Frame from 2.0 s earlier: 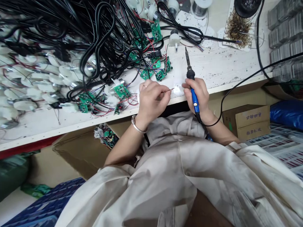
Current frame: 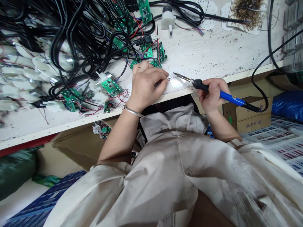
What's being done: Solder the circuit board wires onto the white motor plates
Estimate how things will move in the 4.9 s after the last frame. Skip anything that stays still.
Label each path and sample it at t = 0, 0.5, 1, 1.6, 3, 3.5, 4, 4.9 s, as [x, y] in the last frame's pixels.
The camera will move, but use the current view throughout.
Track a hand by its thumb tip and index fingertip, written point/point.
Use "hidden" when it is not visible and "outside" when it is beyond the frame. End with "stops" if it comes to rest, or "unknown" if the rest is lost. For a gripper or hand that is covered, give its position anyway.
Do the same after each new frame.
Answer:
blue soldering iron: [214, 91] [212, 92] [208, 92] [209, 91] [191, 88] [253, 73] [258, 69] [219, 85]
right hand: [213, 83]/[200, 83] [210, 84]/[199, 84] [203, 86]/[193, 85] [206, 84]/[195, 85] [187, 91]/[188, 81] [250, 66]/[250, 58] [261, 57]/[260, 52] [216, 80]/[210, 75]

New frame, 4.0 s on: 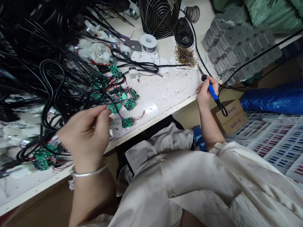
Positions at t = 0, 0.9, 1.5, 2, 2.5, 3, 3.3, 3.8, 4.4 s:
blue soldering iron: [210, 88] [184, 107] [164, 112] [165, 114] [184, 111] [183, 111] [183, 111] [179, 106] [165, 113]
left hand: [111, 114]/[113, 108] [146, 110]/[148, 113] [135, 116]/[137, 117] [149, 115]/[149, 117] [146, 118]/[148, 120] [146, 118]/[148, 121] [147, 118]/[149, 121] [147, 117]/[149, 120] [133, 122]/[135, 121]
right hand: [207, 81]/[206, 77] [180, 105]/[176, 101] [158, 115]/[155, 107] [160, 115]/[156, 108] [179, 106]/[173, 107] [174, 105]/[170, 111] [174, 106]/[168, 111] [174, 107]/[170, 101] [162, 118]/[158, 109]

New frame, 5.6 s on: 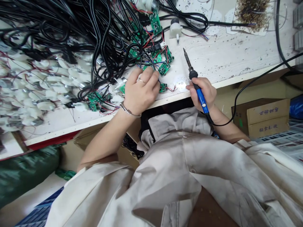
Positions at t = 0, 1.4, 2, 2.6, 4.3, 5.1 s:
blue soldering iron: [198, 90] [221, 87] [220, 87] [225, 87] [241, 52] [226, 60]
green circuit board with wires: [162, 88] hidden hidden hidden [129, 98] [126, 95]
green circuit board with wires: hidden hidden hidden hidden [147, 70] [164, 77]
white motor plate: [181, 86] [183, 85] [183, 85] [183, 85] [99, 59] [112, 59]
left hand: [160, 85]/[161, 85] [174, 89]/[176, 91] [173, 88]/[177, 91] [174, 89]/[177, 91] [99, 82]/[81, 68] [167, 83]/[164, 73]
right hand: [192, 90]/[190, 80] [216, 77]/[204, 85] [215, 79]/[202, 85] [219, 79]/[205, 84] [232, 45]/[230, 32] [221, 60]/[217, 48]

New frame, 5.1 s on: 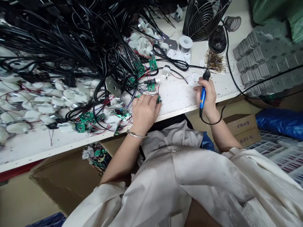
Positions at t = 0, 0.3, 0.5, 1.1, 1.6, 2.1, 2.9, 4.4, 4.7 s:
blue soldering iron: [204, 88] [200, 89] [202, 92] [189, 98] [183, 98] [181, 101] [164, 85] [193, 111] [196, 111]
green circuit board with wires: [158, 99] [159, 99] [159, 102] [159, 102] [137, 96] [143, 99] hidden hidden hidden
white motor plate: hidden hidden [194, 91] [177, 95] [172, 104] [169, 104] hidden [166, 106] [166, 106]
left hand: [160, 103]/[158, 96] [157, 105]/[162, 102] [157, 101]/[158, 100] [161, 111]/[162, 110] [132, 80]/[129, 77] [145, 101]/[143, 100] [146, 103]/[147, 100] [160, 104]/[162, 106] [159, 104]/[161, 105]
right hand: [200, 88]/[197, 80] [197, 93]/[193, 85] [195, 97]/[193, 88] [181, 102]/[177, 94] [179, 102]/[173, 95] [174, 106]/[169, 101] [154, 94]/[152, 81] [199, 115]/[184, 101] [188, 107]/[186, 106]

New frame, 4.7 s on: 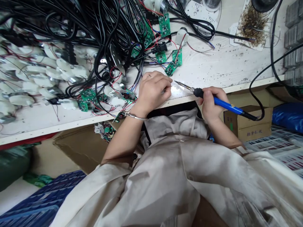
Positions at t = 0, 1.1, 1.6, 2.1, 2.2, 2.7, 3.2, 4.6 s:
blue soldering iron: [213, 99] [208, 100] [207, 101] [208, 101] [207, 100] [218, 91] [200, 93] [266, 82]
right hand: [205, 93]/[201, 91] [197, 93]/[193, 93] [198, 94]/[194, 94] [198, 93]/[193, 94] [197, 94]/[193, 95] [211, 92]/[215, 81] [198, 92]/[199, 82] [273, 71]/[269, 63]

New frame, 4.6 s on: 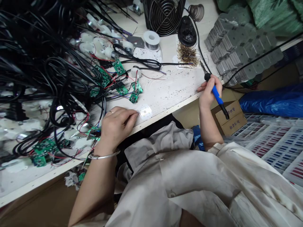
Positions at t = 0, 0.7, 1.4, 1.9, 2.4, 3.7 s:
blue soldering iron: [213, 89] [175, 117] [175, 116] [175, 116] [177, 114] [163, 118]
left hand: [138, 113]/[138, 114] [138, 112]/[139, 114] [138, 112]/[140, 114] [138, 112]/[139, 115] [138, 112]/[140, 114] outside/[4, 121]
right hand: [213, 81]/[210, 76] [166, 115]/[162, 113] [165, 114]/[161, 113] [164, 114]/[160, 112] [171, 112]/[166, 106] [156, 117]/[156, 114]

